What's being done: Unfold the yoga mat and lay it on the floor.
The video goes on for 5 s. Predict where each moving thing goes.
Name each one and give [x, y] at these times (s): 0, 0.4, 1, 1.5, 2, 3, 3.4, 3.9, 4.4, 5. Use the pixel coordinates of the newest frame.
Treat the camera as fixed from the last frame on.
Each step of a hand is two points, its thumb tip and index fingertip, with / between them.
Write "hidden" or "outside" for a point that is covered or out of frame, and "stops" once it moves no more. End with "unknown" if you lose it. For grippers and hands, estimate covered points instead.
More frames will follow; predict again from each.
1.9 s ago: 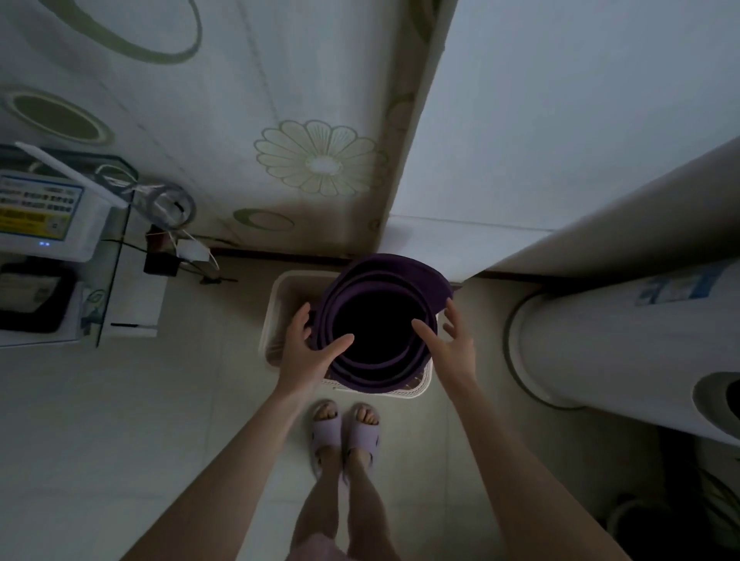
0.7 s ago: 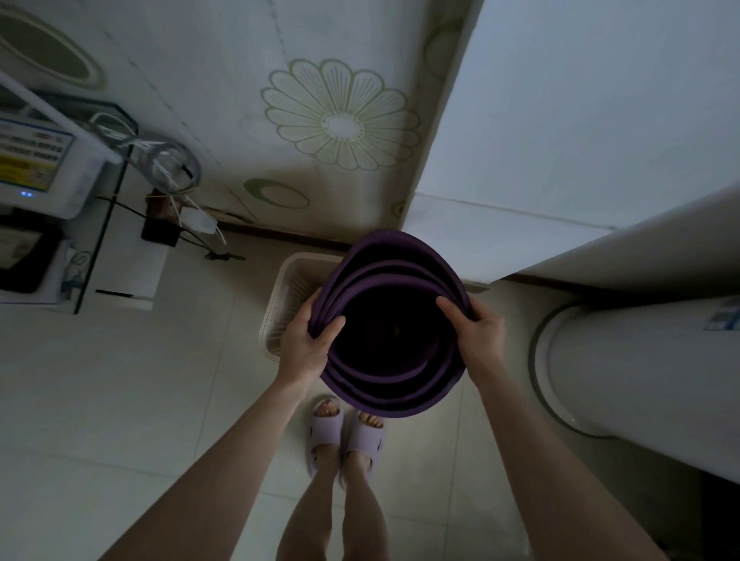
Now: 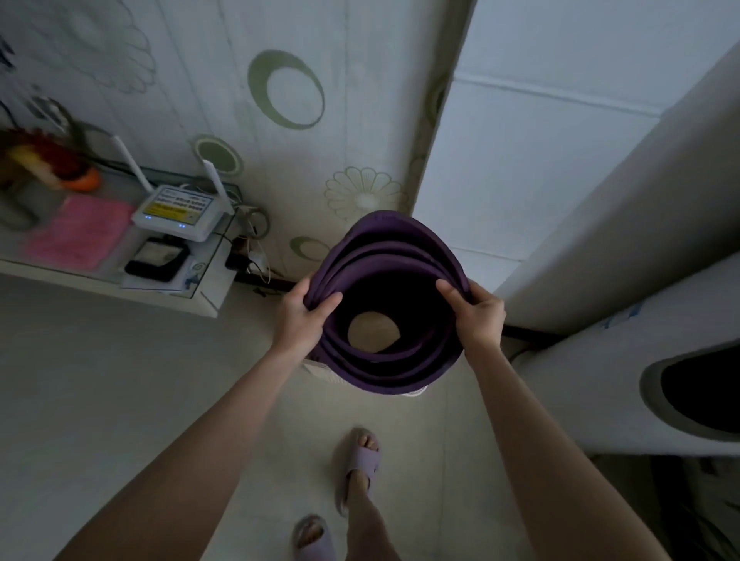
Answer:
purple yoga mat: [385, 304] [328, 329] outside hidden hidden hidden hidden outside outside outside
left hand: [339, 294]/[330, 275] [257, 326]/[242, 303] outside unknown
right hand: [438, 281]/[443, 278] [394, 282]/[399, 273] outside unknown

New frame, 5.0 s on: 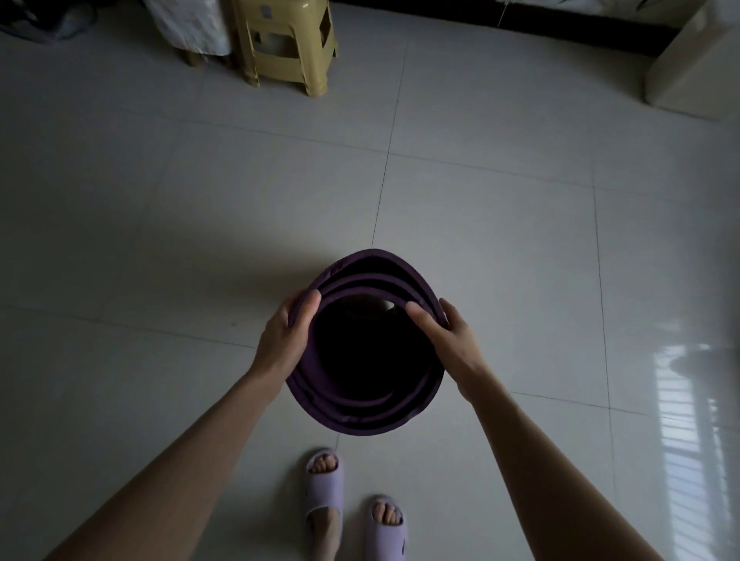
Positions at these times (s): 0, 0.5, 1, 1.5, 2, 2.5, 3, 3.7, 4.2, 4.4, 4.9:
purple yoga mat: [368, 342] [361, 407] [297, 404] [273, 373] [427, 381] [433, 373] [405, 369] [421, 375] [437, 378] stops
left hand: [314, 289]/[316, 288] [328, 397]/[319, 398] [251, 454]/[249, 407] [250, 446]/[246, 410] [505, 458]/[486, 425] [510, 471]/[498, 447] [461, 424]/[445, 395] [489, 441]/[483, 407] [476, 442]/[459, 407] [457, 454]/[430, 415] [365, 427]/[339, 396]
right hand: [405, 300]/[424, 297] [390, 388]/[395, 398] [302, 457]/[310, 464] [313, 446]/[317, 452] [560, 453]/[558, 447] [567, 466]/[576, 448] [503, 420]/[518, 395] [522, 436]/[537, 409] [517, 430]/[529, 400] [496, 433]/[505, 398] [383, 409]/[394, 372]

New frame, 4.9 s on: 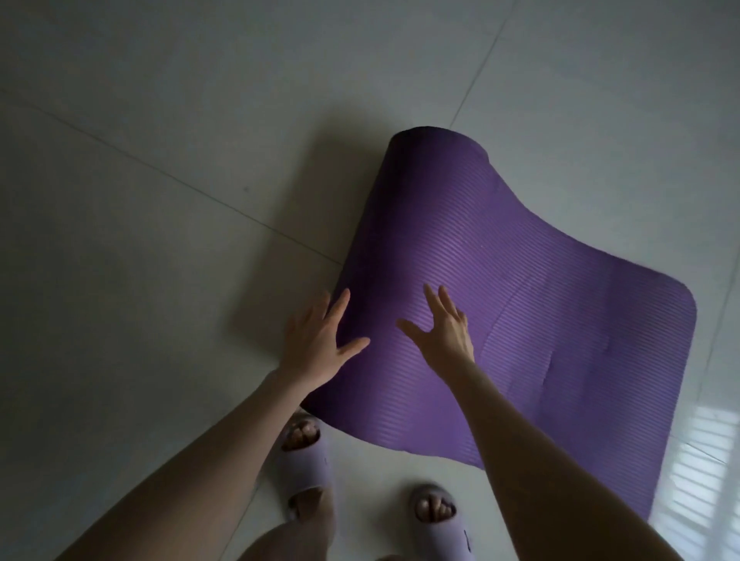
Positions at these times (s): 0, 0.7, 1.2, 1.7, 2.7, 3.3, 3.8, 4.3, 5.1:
purple yoga mat: [474, 318] [447, 311] [417, 304] [408, 302] [405, 308] [395, 301] [381, 290] [377, 307] [352, 293]
left hand: [367, 331]/[344, 282] [345, 300]/[332, 296] [359, 305]/[318, 294] [319, 303]/[304, 314] [330, 335]/[285, 318] [302, 310]/[261, 300] [286, 319]/[231, 310] [300, 337]/[255, 307] [232, 280]/[221, 280]
right hand: [398, 317]/[427, 279] [363, 292]/[373, 244] [368, 282]/[331, 217] [363, 290]/[325, 235] [361, 304]/[324, 248] [326, 290]/[295, 237] [308, 275]/[285, 223] [317, 298]/[285, 252] [252, 264]/[239, 224]

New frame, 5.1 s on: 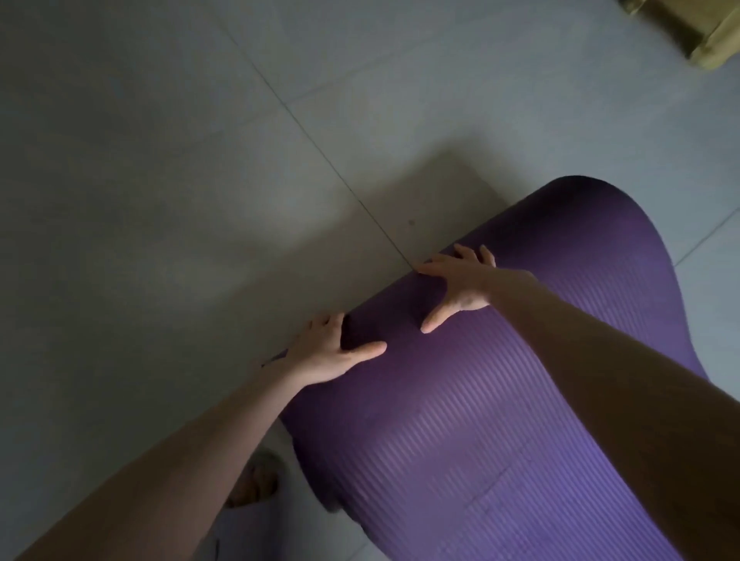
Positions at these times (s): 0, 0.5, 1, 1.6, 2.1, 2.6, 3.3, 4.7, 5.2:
purple yoga mat: [497, 416] [495, 403] [470, 367] [451, 360] [434, 355] [435, 347] [419, 336] [426, 339] [413, 325]
left hand: [390, 338]/[354, 319] [381, 334]/[364, 316] [363, 343]/[303, 287] [332, 272]/[289, 246] [333, 275]/[280, 240] [317, 301]/[272, 258] [306, 249]/[280, 240] [323, 268]/[268, 238] [307, 271]/[253, 214]
right hand: [421, 328]/[415, 265] [405, 310]/[403, 261] [396, 293]/[406, 219] [370, 282]/[371, 201] [353, 259]/[346, 201] [352, 262]/[347, 190] [344, 243]/[339, 182] [361, 249]/[343, 177] [345, 240]/[339, 159]

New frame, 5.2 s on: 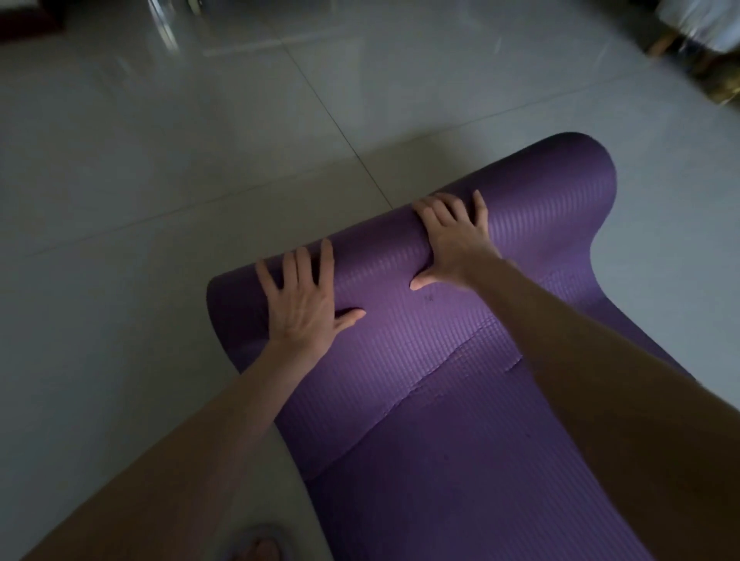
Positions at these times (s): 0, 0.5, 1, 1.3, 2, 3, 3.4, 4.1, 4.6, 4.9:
purple yoga mat: [462, 399] [452, 412] [470, 419] [454, 390] [420, 333] [468, 445] stops
left hand: [361, 315]/[317, 246] [365, 336]/[336, 265] [369, 355]/[341, 283] [360, 349]/[341, 282] [336, 301]/[326, 244] [388, 330]/[386, 274] [433, 396]/[442, 324] [510, 525]/[542, 435] [508, 534]/[539, 442] outside/[575, 485]
right hand: [408, 286]/[414, 202] [406, 299]/[410, 219] [429, 328]/[436, 257] [419, 321]/[427, 254] [382, 278]/[401, 226] [435, 339]/[469, 288] [474, 422]/[522, 364] outside outside outside

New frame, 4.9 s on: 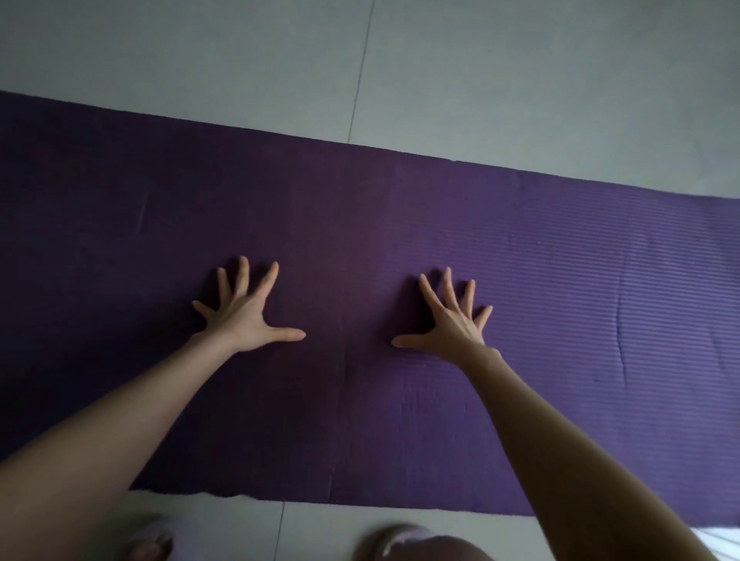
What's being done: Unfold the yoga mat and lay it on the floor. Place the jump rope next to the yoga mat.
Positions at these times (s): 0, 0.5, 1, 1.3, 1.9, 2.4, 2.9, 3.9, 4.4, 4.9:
left hand: [307, 336]/[277, 262] [326, 345]/[304, 269] [341, 359]/[323, 280] [334, 361]/[316, 280] [335, 360]/[315, 281] [332, 361]/[314, 282] [331, 355]/[311, 277] unknown
right hand: [392, 340]/[423, 272] [434, 354]/[472, 292] [466, 370]/[506, 308] [460, 372]/[502, 310] [460, 371]/[502, 310] [460, 373]/[502, 311] [460, 366]/[501, 308] unknown

